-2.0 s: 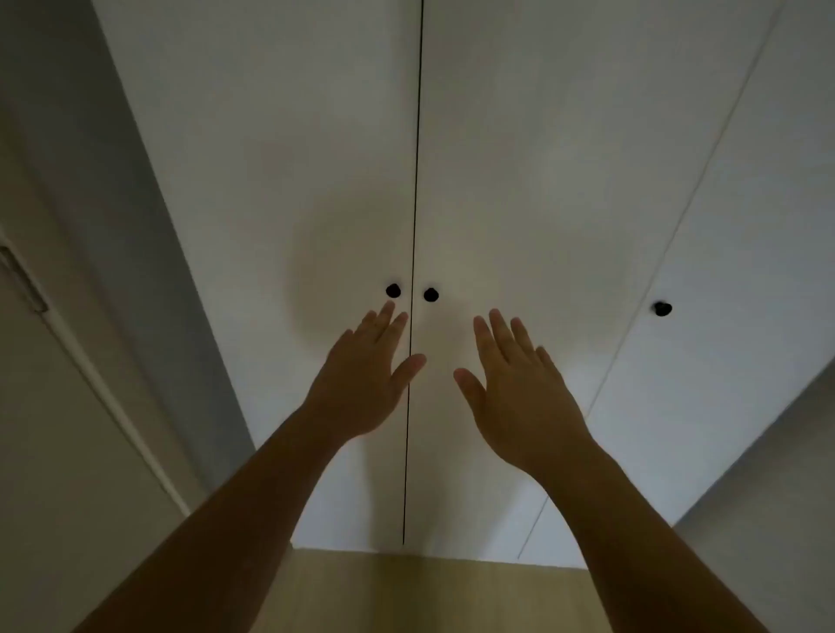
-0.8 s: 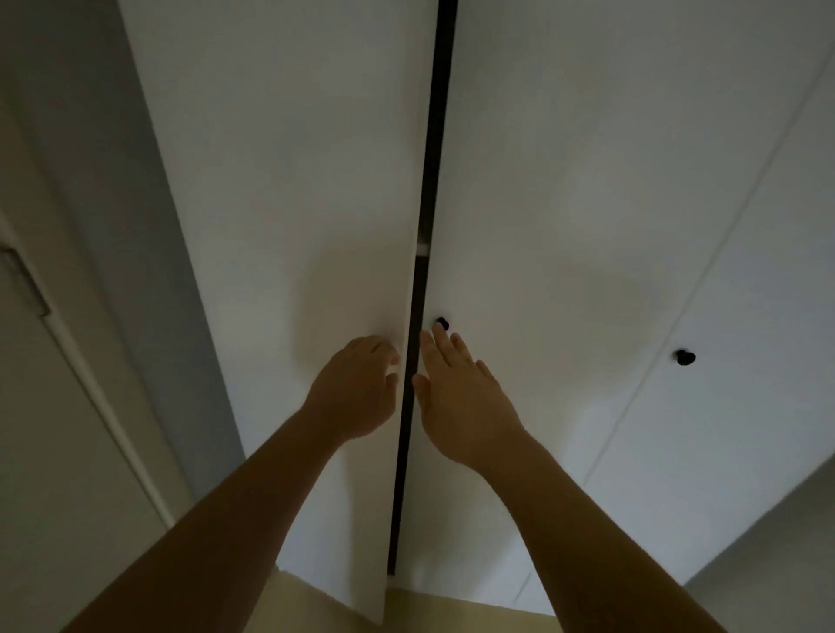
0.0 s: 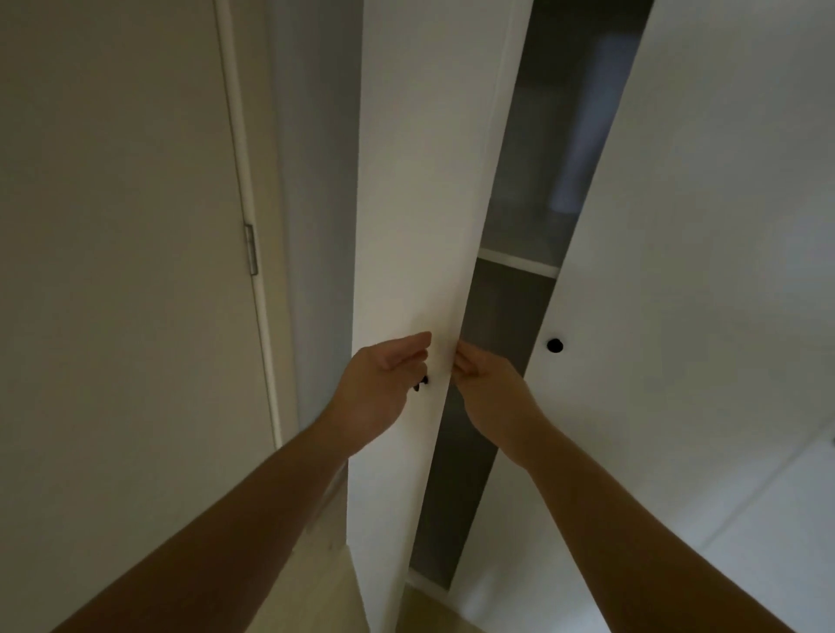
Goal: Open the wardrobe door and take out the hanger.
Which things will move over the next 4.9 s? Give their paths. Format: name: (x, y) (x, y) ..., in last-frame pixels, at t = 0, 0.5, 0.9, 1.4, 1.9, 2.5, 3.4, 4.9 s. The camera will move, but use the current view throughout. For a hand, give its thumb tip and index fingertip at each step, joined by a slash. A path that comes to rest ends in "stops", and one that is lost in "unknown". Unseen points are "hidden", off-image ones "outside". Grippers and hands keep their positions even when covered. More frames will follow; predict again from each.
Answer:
white wardrobe door: (411, 287) (339, 298) (305, 275) (291, 261) (367, 426) stops
white wardrobe door: (691, 326) (691, 326) (691, 326) (691, 326) (691, 326) (691, 326) (688, 377) outside
left hand: (412, 364)/(424, 339) (308, 369)/(316, 345) (231, 362)/(227, 329) (188, 369)/(175, 321) (268, 348)/(261, 304) (520, 295)/(528, 290) (565, 343)/(567, 381) outside
right hand: (452, 362)/(445, 347) (343, 368)/(317, 365) (251, 354)/(248, 365) (216, 341)/(181, 342) (309, 332)/(301, 303) (557, 341)/(576, 314) (630, 446)/(658, 412) outside

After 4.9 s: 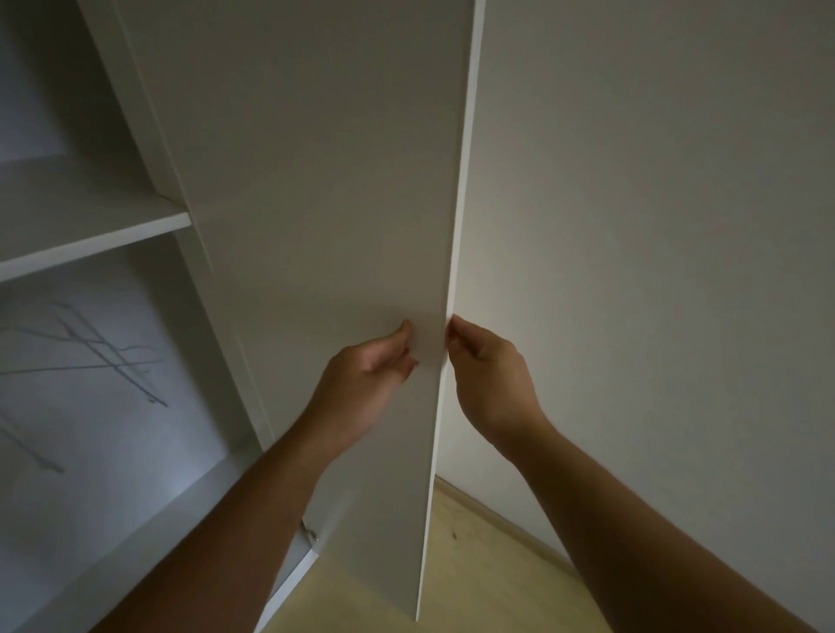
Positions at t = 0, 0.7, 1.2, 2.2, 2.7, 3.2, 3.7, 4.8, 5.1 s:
white wardrobe door: (346, 261) (119, 449) stops
white wire hanger: (26, 444) (26, 444) (26, 444) outside outside outside outside outside outside
left hand: (412, 357)/(408, 322) (142, 504)/(158, 489) outside outside outside outside outside outside outside
right hand: (458, 334)/(429, 332) (228, 479)/(226, 472) (75, 489)/(67, 507) outside/(17, 461) outside outside (37, 473)/(23, 484) outside outside

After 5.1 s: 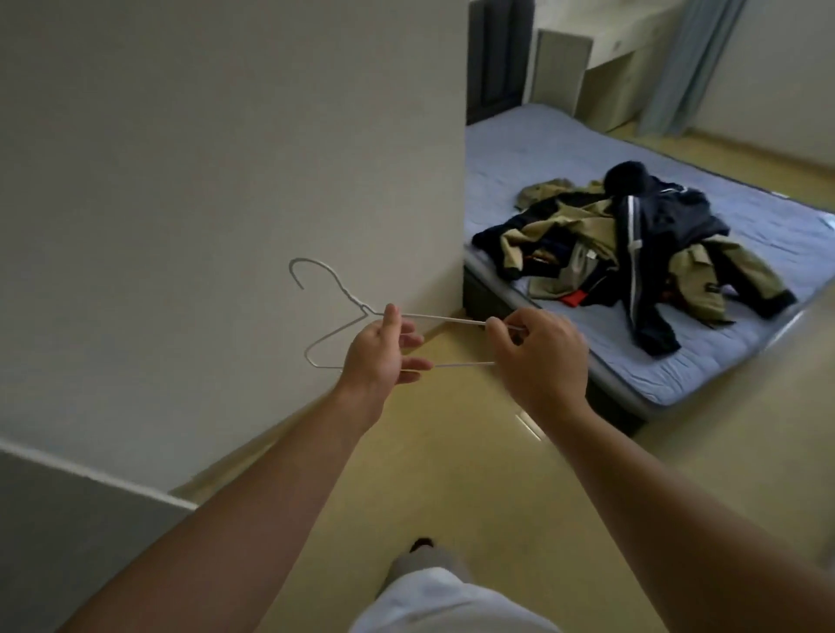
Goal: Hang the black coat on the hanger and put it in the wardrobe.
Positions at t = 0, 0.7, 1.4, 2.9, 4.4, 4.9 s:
white wire hanger: (398, 339) (658, 200) outside (789, 170) outside outside
black hooded coat: (659, 235) (659, 235) (659, 235) (655, 217) (747, 205) (753, 181)
left hand: (390, 306)/(414, 329) (637, 186)/(633, 190) outside (687, 233)/(677, 233) (802, 145)/(783, 175) (807, 39)/(812, 40)
right hand: (493, 316)/(497, 331) (721, 240)/(713, 258) outside (772, 182)/(771, 193) outside/(826, 72) outside

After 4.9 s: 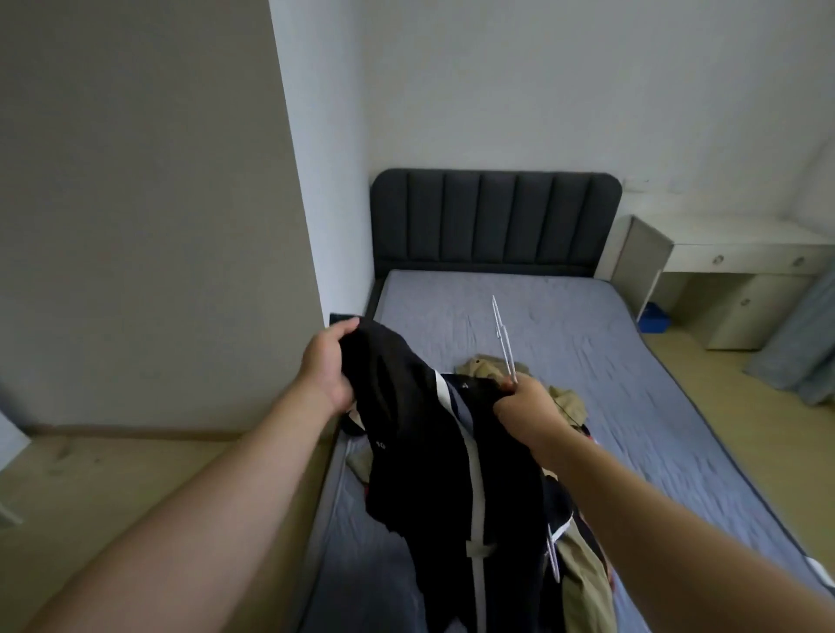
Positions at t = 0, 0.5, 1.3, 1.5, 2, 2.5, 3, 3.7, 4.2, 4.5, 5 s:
white wire hanger: (513, 378) (474, 427) (481, 372) (485, 354) (569, 323) (705, 341) (599, 405) (577, 357) (624, 350) (630, 355) (662, 376)
black hooded coat: (450, 483) (399, 512) (431, 519) (464, 506) (559, 505) (563, 509) (499, 472) (502, 485) (531, 492) (551, 501) (533, 490)
left hand: (366, 326)/(383, 331) (433, 398)/(451, 379) (402, 456)/(401, 447) (433, 458)/(435, 399) (500, 507)/(506, 471) (511, 395)/(520, 404) (563, 350)/(561, 330) (454, 430)/(423, 406) (454, 384)/(467, 354) (498, 401)/(491, 464) (446, 345)/(437, 339)
right hand: (507, 412)/(494, 404) (451, 351)/(431, 394) (481, 383)/(463, 362) (508, 372)/(491, 354) (597, 355)/(584, 334) (704, 357)/(698, 362) (549, 409)/(573, 385) (555, 356)/(545, 337) (576, 339)/(587, 334) (569, 340)/(587, 331) (608, 360)/(621, 360)

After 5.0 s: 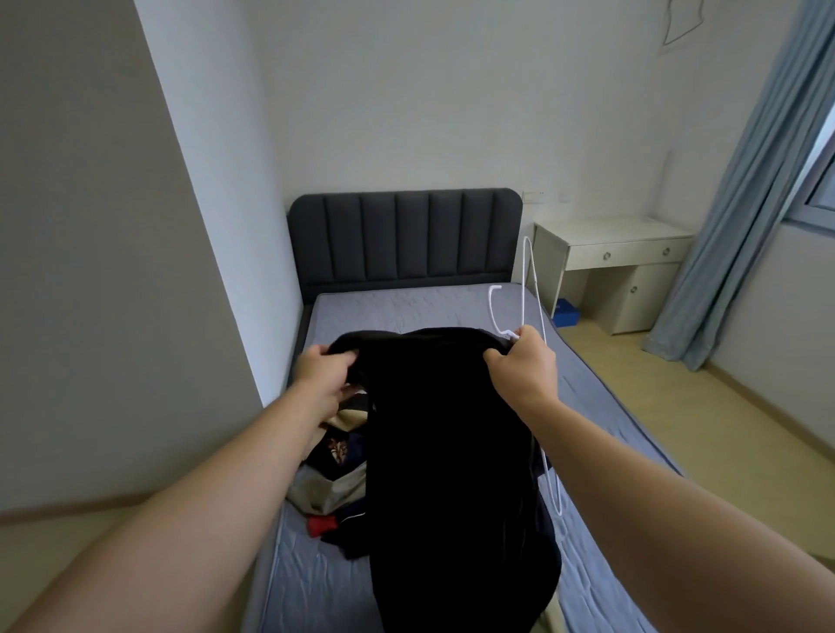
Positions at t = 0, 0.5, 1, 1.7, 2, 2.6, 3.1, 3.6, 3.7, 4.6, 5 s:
white wire hanger: (535, 352) (517, 347) (493, 341) (479, 362) (486, 381) (418, 457) (388, 460) (384, 504) (383, 492) (397, 468) (385, 440)
black hooded coat: (450, 476) (433, 469) (425, 460) (405, 464) (407, 468) (362, 501) (325, 524) (351, 500) (343, 496) (363, 517) (356, 501)
left hand: (355, 354)/(347, 350) (380, 359)/(346, 336) (345, 337)/(342, 358) (350, 360)/(356, 373) (342, 338)/(356, 344) (299, 367)/(298, 368) (293, 389)/(293, 392) (377, 410)/(394, 388) (379, 409)/(392, 392) (405, 382)/(384, 379) (394, 379)/(390, 372)
right hand: (492, 346)/(503, 345) (484, 349)/(495, 351) (469, 353)/(484, 354) (461, 366)/(470, 370) (451, 370)/(465, 370) (399, 394)/(403, 430) (386, 411)/(389, 439) (359, 403)/(362, 392) (365, 397)/(357, 401) (394, 419)/(384, 411) (397, 403)/(386, 419)

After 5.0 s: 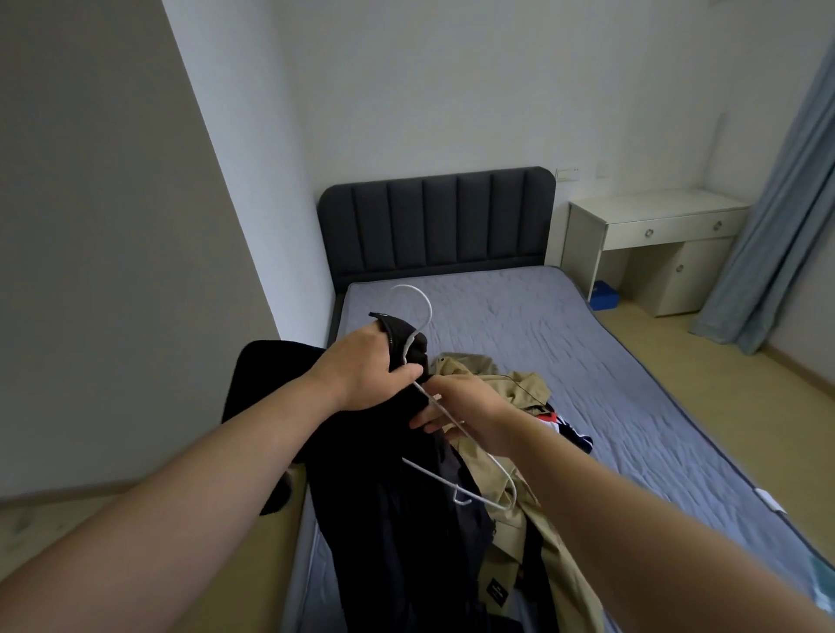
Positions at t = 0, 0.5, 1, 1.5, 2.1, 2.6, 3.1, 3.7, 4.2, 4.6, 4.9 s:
white wire hanger: (411, 424) (366, 417) (328, 425) (337, 405) (277, 381) (162, 417) outside outside outside outside outside
black hooded coat: (385, 483) (349, 464) (349, 465) (367, 464) (318, 447) (273, 480) (96, 576) outside outside outside outside
left hand: (419, 364)/(416, 357) (356, 335)/(342, 334) (331, 365)/(308, 355) (327, 344)/(301, 349) (258, 323)/(223, 329) (114, 358)/(64, 369) outside outside outside outside outside
right hand: (423, 388)/(413, 404) (364, 462)/(383, 440) (384, 368)/(382, 373) (395, 381)/(373, 365) (382, 367)/(396, 386) (310, 376)/(343, 381) (10, 401)/(79, 418) outside outside outside outside

